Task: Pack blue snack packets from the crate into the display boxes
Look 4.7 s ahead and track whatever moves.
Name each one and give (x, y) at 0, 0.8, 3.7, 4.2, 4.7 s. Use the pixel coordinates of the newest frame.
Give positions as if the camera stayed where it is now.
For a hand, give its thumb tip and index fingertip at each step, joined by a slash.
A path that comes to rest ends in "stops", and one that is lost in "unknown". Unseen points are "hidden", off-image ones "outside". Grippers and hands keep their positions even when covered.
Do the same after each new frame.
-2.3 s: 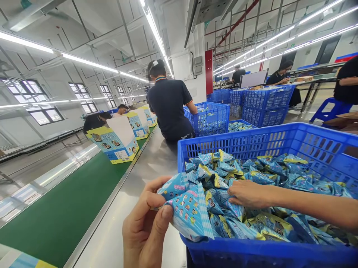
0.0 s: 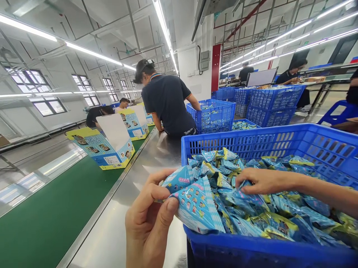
blue snack packet: hidden hidden hidden (225, 185) (208, 186)
blue snack packet: hidden hidden hidden (241, 225) (248, 233)
left hand: (172, 194)/(176, 202) (176, 197)/(180, 209) (102, 150)/(97, 147) (217, 184)/(209, 177) (204, 179)/(194, 182)

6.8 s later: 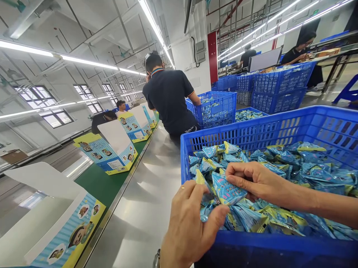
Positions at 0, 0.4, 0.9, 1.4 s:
blue snack packet: (202, 186) (195, 180) (170, 180) (169, 181)
blue snack packet: (227, 190) (216, 189) (188, 189) (188, 191)
left hand: (221, 201)/(214, 197) (196, 188)/(203, 204) (167, 190)/(174, 208) (166, 193)/(174, 210)
right hand: (220, 183)/(233, 186) (225, 168)/(233, 183) (255, 171)/(257, 170) (241, 169)/(254, 170)

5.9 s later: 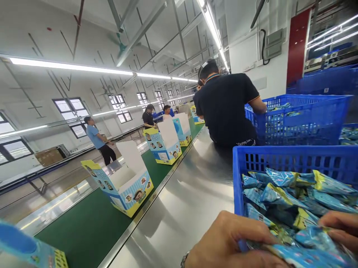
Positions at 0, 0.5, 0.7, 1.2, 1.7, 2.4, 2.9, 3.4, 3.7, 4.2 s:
blue snack packet: (302, 258) (280, 220) (296, 240) (283, 230) (246, 203) (236, 192) (157, 140) hidden hidden hidden
blue snack packet: hidden hidden hidden hidden hidden hidden hidden (302, 234) (297, 234) (257, 229)
left hand: (307, 253)/(280, 264) (273, 221)/(264, 240) (273, 231)/(274, 245) (259, 222)/(268, 237) (227, 199)/(236, 216) (218, 189)/(222, 205) (161, 139)/(156, 137) (280, 237)/(270, 210) outside/(300, 232) (217, 203)/(225, 216)

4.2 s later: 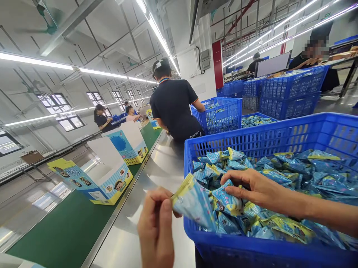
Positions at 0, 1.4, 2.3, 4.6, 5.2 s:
blue snack packet: (194, 203) (189, 205) (172, 186) (185, 190) (112, 158)
blue snack packet: (228, 198) (241, 205) (239, 201) hidden hidden
left hand: (167, 194)/(174, 203) (164, 194)/(169, 206) (158, 199)/(168, 198) (173, 192)/(170, 180) (117, 152)/(112, 151)
right hand: (221, 187)/(220, 188) (222, 191)/(244, 194) (226, 185)/(229, 192) (265, 226)/(249, 218) unknown

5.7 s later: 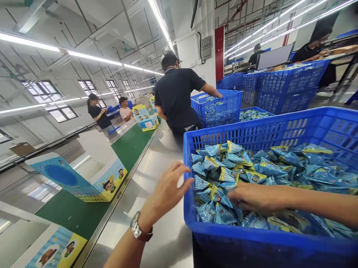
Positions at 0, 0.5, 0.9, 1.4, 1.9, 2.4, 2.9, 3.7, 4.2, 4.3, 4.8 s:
blue snack packet: hidden (225, 198) (230, 199) (192, 177) (169, 224) (204, 205) (205, 185) (206, 196) (210, 199) (211, 199) (216, 215)
blue snack packet: hidden hidden hidden hidden (219, 182) (225, 185) (226, 185) (226, 201) (227, 201) (229, 206) (228, 208)
left hand: (186, 177)/(189, 174) (214, 202)/(216, 195) (222, 207)/(220, 199) (178, 183)/(181, 191) (149, 208)/(157, 215) (181, 195)/(182, 208) (192, 186)/(193, 197) (228, 214)/(207, 179) (224, 209)/(215, 186) (233, 212)/(214, 185) (222, 210)/(218, 199)
right hand: (243, 202)/(243, 209) (238, 197)/(240, 198) (220, 182)/(229, 187) (226, 195)/(212, 183) (221, 176)/(232, 182) (225, 177)/(241, 182) (226, 182)/(237, 192) (235, 197)/(236, 211) (234, 205)/(232, 214) (235, 208)/(236, 217) (238, 215)/(236, 226)

